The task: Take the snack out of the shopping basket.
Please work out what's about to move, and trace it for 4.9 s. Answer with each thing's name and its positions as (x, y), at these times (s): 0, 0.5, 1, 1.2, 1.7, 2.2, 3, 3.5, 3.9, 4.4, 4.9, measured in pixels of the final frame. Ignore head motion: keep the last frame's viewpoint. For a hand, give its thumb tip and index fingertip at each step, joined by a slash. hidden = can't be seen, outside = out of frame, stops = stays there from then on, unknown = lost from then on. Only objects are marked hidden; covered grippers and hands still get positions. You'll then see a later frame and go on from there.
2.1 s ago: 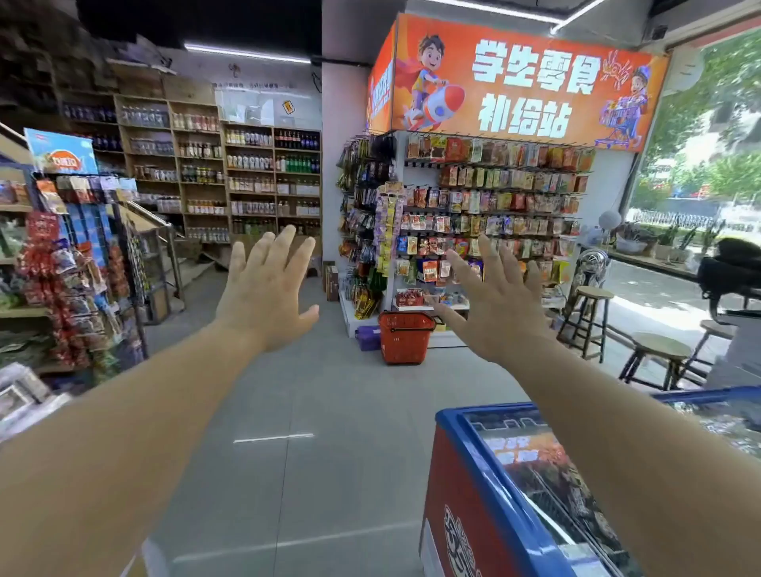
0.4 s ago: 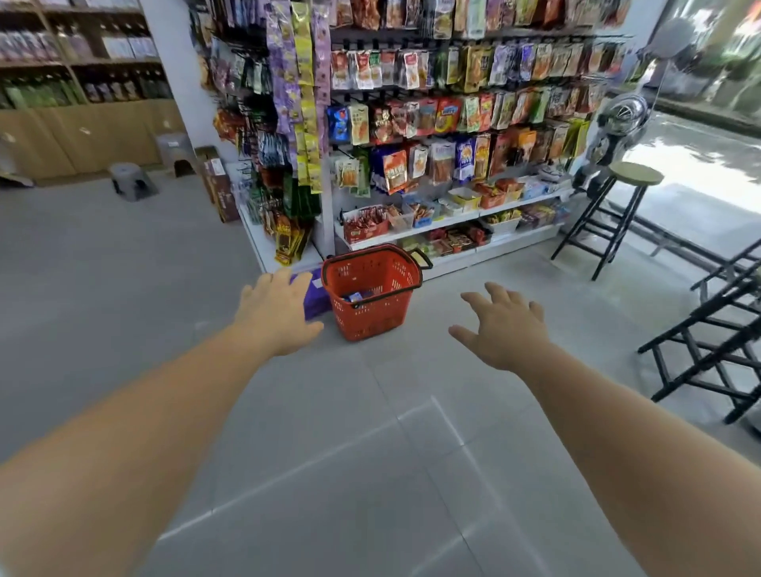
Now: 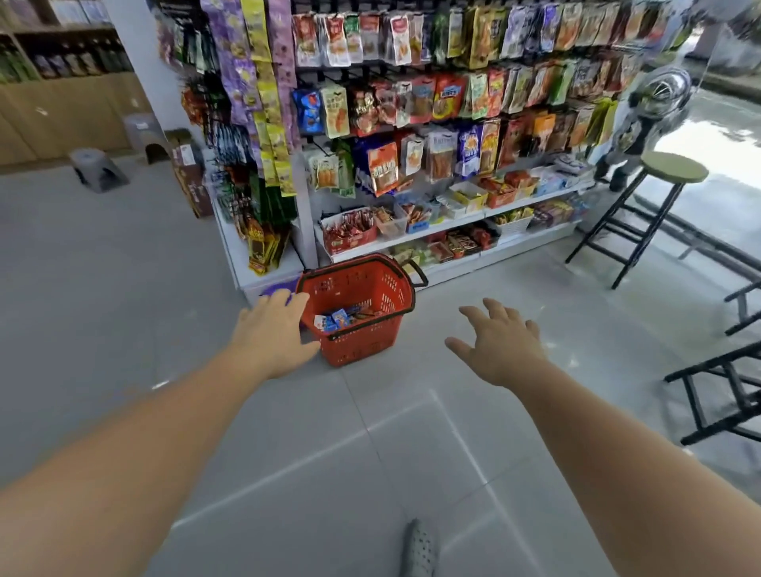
blue snack packet: hidden hidden hidden hidden (334, 294) (334, 294) (329, 312) (328, 307) (328, 312) (333, 309) (338, 310)
bunch of snack packets: hidden hidden hidden hidden (333, 304) (333, 304) (330, 321) (333, 320) (334, 320) (339, 315) (343, 313)
left hand: (322, 342)/(303, 298) (368, 264)/(350, 245) (355, 219)/(335, 214) (351, 229)/(330, 233) (361, 273)/(342, 283) (360, 313)/(348, 327) (328, 331)/(332, 345) (332, 331)/(331, 349) (333, 327)/(334, 340) (338, 325)/(337, 332) (340, 316)/(340, 329)
right hand: (446, 336)/(463, 306) (436, 250)/(439, 239) (406, 204)/(403, 201) (392, 212)/(384, 212) (371, 253)/(363, 255) (346, 307)/(335, 305) (337, 325)/(325, 325) (327, 318)/(329, 327) (331, 323)/(333, 326) (334, 318)/(336, 324) (342, 321)/(340, 323)

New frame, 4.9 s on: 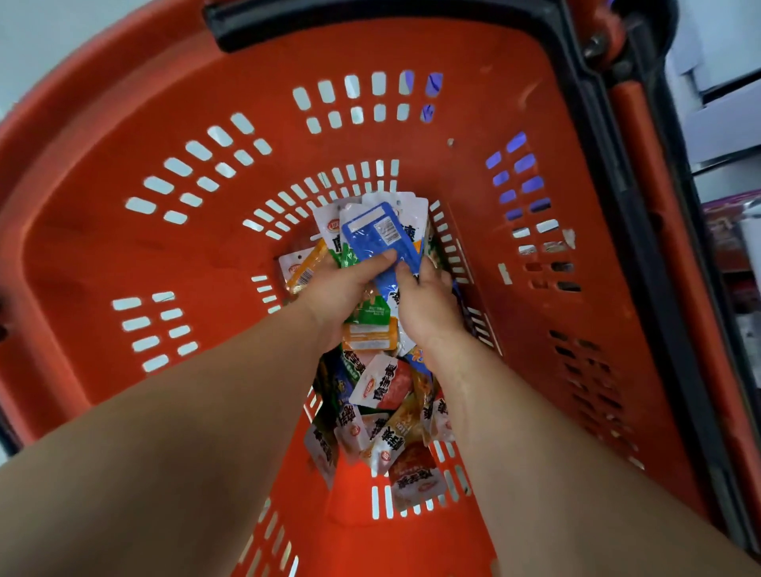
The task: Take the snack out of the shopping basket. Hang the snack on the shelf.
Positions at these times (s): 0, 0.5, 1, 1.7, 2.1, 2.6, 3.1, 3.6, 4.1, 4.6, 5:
blue snack packet: hidden hidden hidden (410, 275) (410, 275) (410, 275) (396, 267) (386, 261) (394, 275) hidden hidden
blue snack packet: (382, 247) (375, 249) (351, 273) (332, 303) (325, 307) (309, 299) (317, 292) (274, 284) (259, 289) hidden hidden
orange snack packet: hidden hidden hidden (397, 348) (390, 344) (445, 312) (385, 325) (324, 323) (325, 332) hidden hidden
orange snack packet: hidden hidden hidden hidden hidden (399, 319) (389, 409) (389, 497) hidden hidden hidden
bunch of snack packets: (369, 271) (365, 246) (355, 265) (316, 283) (311, 289) (288, 280) (329, 302) (282, 283) (272, 284) hidden hidden
left hand: (401, 254)/(375, 253) (400, 282)/(384, 256) (389, 284)/(389, 270) (353, 298)/(327, 285) (349, 301)/(325, 289) (339, 295)/(306, 289) (376, 304)/(352, 275) (334, 293)/(293, 275) (333, 296)/(290, 278) unknown
right hand: (402, 260)/(414, 253) (395, 285)/(387, 244) (380, 281)/(382, 258) (390, 307)/(414, 261) (371, 354)/(390, 325) (442, 293)/(453, 286) (383, 300)/(400, 267) (404, 275)/(415, 232) (394, 260)/(410, 247) unknown

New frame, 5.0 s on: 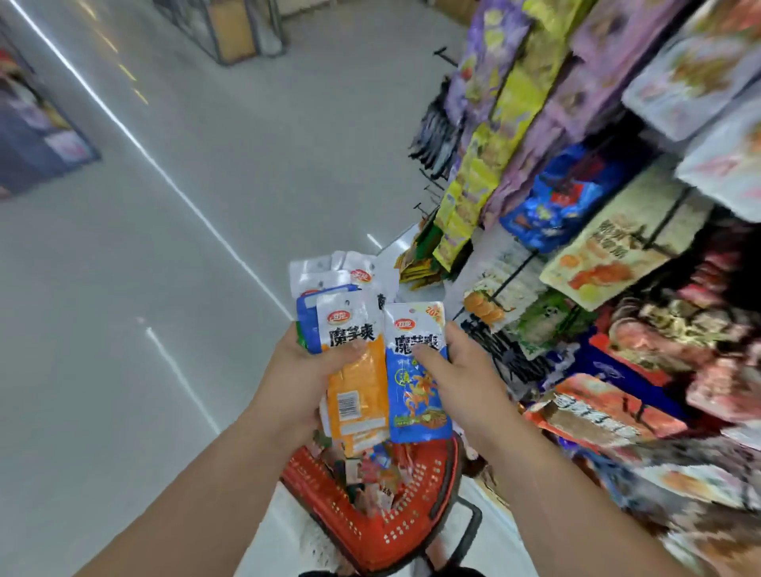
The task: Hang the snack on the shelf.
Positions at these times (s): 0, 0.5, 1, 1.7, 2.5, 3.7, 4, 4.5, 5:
blue snack packet: (417, 371) outside hidden hidden hidden hidden hidden hidden hidden
blue snack packet: (309, 319) outside hidden hidden hidden hidden hidden hidden hidden
orange snack packet: (354, 364) outside hidden hidden hidden hidden hidden hidden hidden
orange snack packet: (364, 441) (729, 350) hidden hidden hidden hidden hidden hidden hidden
bunch of snack packets: (339, 337) outside hidden hidden hidden hidden hidden hidden hidden
left hand: (365, 353)/(354, 323) outside unknown
right hand: (409, 339)/(404, 332) outside unknown

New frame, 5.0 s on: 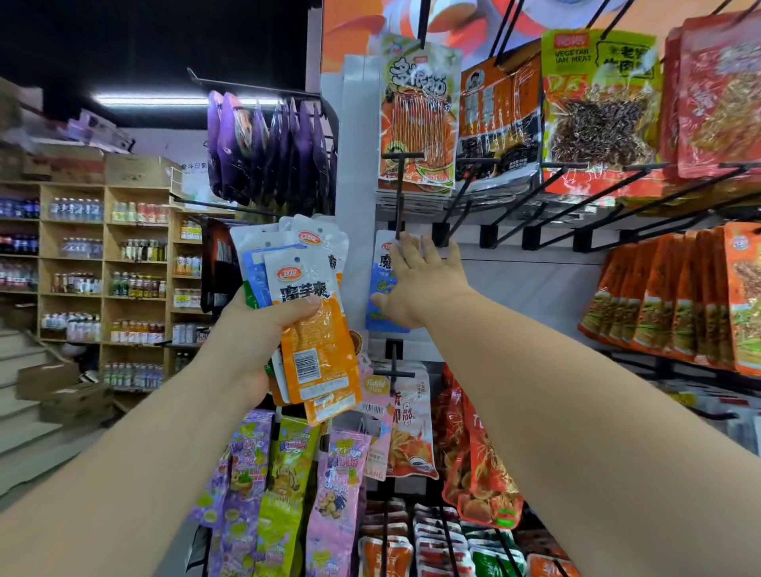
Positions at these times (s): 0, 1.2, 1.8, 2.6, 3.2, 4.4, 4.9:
blue snack packet: (383, 282) hidden hidden (437, 288) stops
blue snack packet: (257, 281) (321, 349) (416, 373) (348, 308) (336, 301) (336, 315) (329, 314)
orange snack packet: (312, 324) (412, 365) (504, 395) (553, 228) (481, 269) (454, 279) (438, 285)
orange snack packet: (333, 407) (434, 508) (512, 534) (425, 377) (404, 369) (396, 376) (391, 375)
bunch of snack packets: (294, 302) (327, 340) (425, 372) (362, 313) (348, 309) stops
left hand: (319, 300)/(303, 276) (378, 350)/(362, 312) (463, 388)/(466, 354) (403, 324)/(375, 282) (386, 323)/(363, 282) (382, 334)/(356, 294) (372, 329)/(358, 292)
right hand: (373, 292)/(394, 241) (410, 361)/(420, 329) (508, 383)/(508, 380) (538, 231)/(559, 254) (493, 211)/(512, 239) (445, 303)/(441, 233) (428, 308)/(430, 249)

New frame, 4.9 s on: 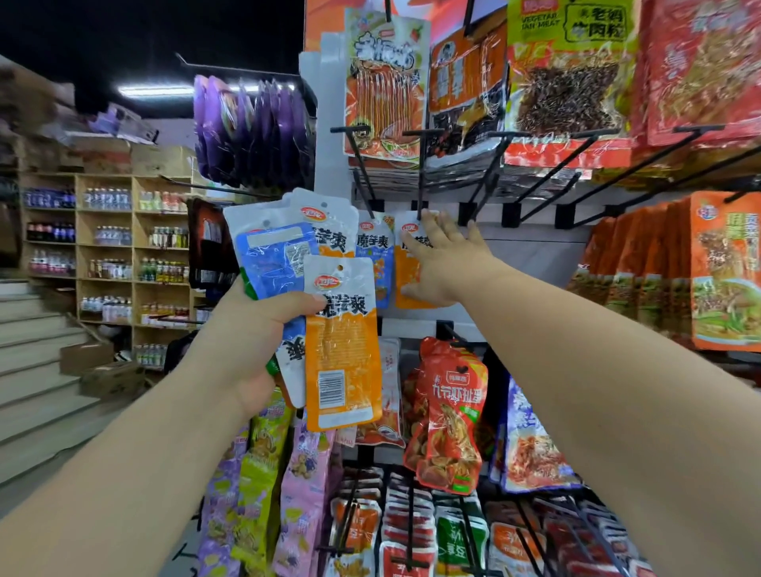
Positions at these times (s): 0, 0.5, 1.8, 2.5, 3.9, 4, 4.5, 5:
blue snack packet: (281, 283) (281, 269) (315, 312) (318, 318) (319, 327) (319, 327) (338, 308) (340, 366)
orange snack packet: (411, 262) (436, 276) stops
orange snack packet: (341, 343) (353, 327) (428, 248) (422, 247) (411, 266) (411, 265) (392, 300) (392, 300)
bunch of snack packets: (300, 283) (296, 269) (312, 284) (322, 292) (325, 298) (325, 298) (332, 276) (338, 365)
left hand: (322, 298)/(312, 264) (331, 285)/(317, 249) (340, 298)/(320, 268) (339, 306)/(328, 272) (338, 314)/(329, 279) (339, 314)/(330, 279) (356, 289)/(343, 246) (364, 342)/(351, 309)
right hand: (400, 284)/(405, 226) (352, 234)/(390, 282) (432, 175)/(433, 174) (436, 185)/(448, 202) (396, 282)/(406, 236) (394, 280)/(408, 236) (345, 259)/(379, 217) (345, 407)/(375, 296)

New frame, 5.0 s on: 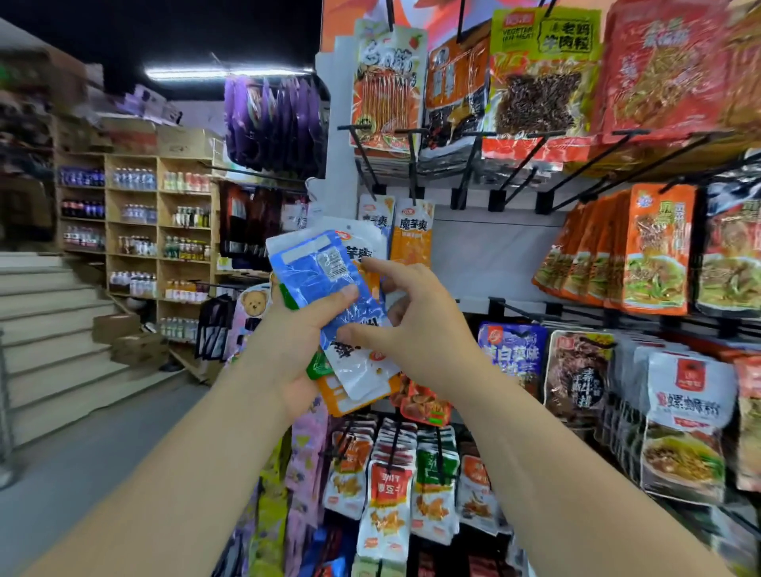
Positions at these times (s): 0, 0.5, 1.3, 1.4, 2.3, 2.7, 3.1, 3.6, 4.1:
blue snack packet: (337, 307) (403, 337) (425, 251) (408, 256) (360, 226) (356, 214) (356, 213) (362, 224) (354, 229)
bunch of snack packets: (335, 307) (327, 343) (285, 296) (272, 290) (266, 275) (270, 271) (267, 270) stops
left hand: (354, 290)/(348, 267) (347, 326)/(336, 307) (299, 275)/(284, 258) (289, 266)/(277, 248) (276, 260)/(273, 242) (282, 255)/(277, 240) (278, 255)/(275, 239) (278, 259)/(274, 243) (278, 263)/(277, 245)
right hand: (339, 332)/(365, 258) (390, 339)/(410, 292) (410, 242)/(423, 262) (396, 241)/(402, 228) (367, 175)/(381, 204) (372, 169)/(382, 195) (372, 166)/(383, 186) (377, 174)/(382, 194) (346, 244)/(350, 200)

